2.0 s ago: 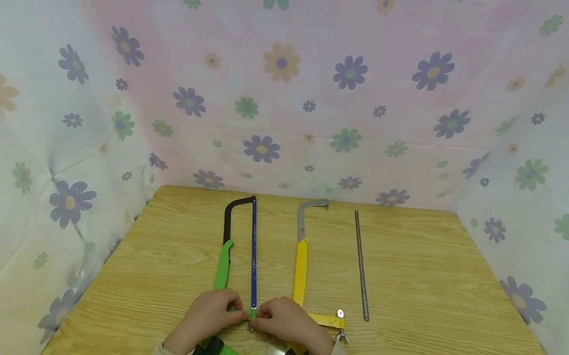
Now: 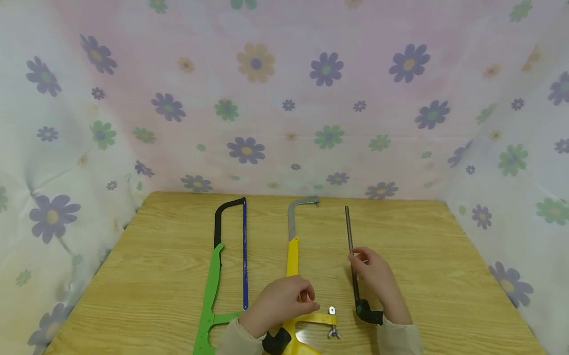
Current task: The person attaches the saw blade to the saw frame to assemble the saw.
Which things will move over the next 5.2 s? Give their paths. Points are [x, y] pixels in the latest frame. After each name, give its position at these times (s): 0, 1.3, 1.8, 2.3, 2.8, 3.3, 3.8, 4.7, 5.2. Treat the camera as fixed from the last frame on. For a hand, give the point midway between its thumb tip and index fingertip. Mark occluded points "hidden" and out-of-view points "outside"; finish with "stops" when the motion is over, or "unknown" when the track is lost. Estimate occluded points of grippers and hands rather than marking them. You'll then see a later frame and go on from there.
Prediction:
gray metal saw blade: [352, 254] [358, 261] [359, 260] [360, 251] [359, 230] [329, 246] [326, 251] stops
left hand: [321, 306] [325, 320] stops
right hand: [355, 254] [377, 272] [376, 274] [375, 265] [361, 248] [337, 253] [333, 257] [333, 262] [332, 271]

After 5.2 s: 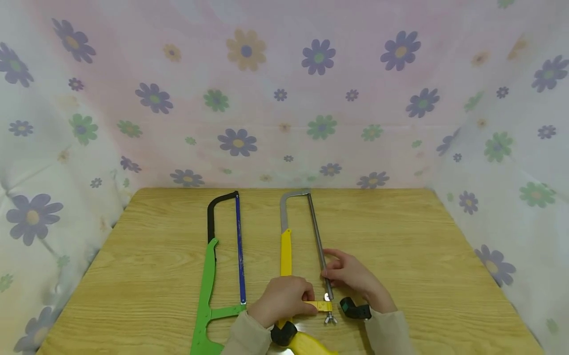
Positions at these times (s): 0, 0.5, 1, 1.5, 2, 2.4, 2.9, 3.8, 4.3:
gray metal saw blade: [320, 246] [316, 245] [316, 240] [313, 234] stops
silver wing nut: [330, 319] [330, 319] [330, 314] [325, 307] stops
left hand: [320, 311] [325, 310] [327, 304] [322, 297] [323, 296] [323, 295] [324, 291] [319, 297] [318, 296]

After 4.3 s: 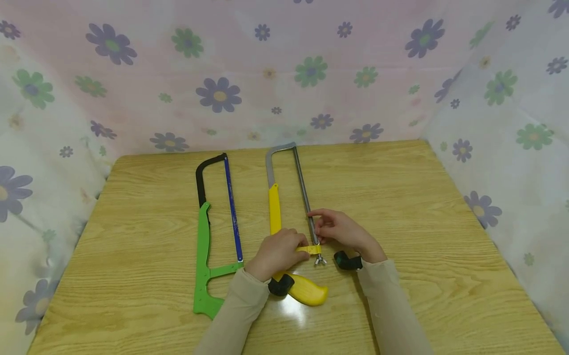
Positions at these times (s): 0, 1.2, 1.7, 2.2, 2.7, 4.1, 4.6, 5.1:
right hand: [317, 222] [324, 224] [335, 252] [330, 272] [325, 269] stops

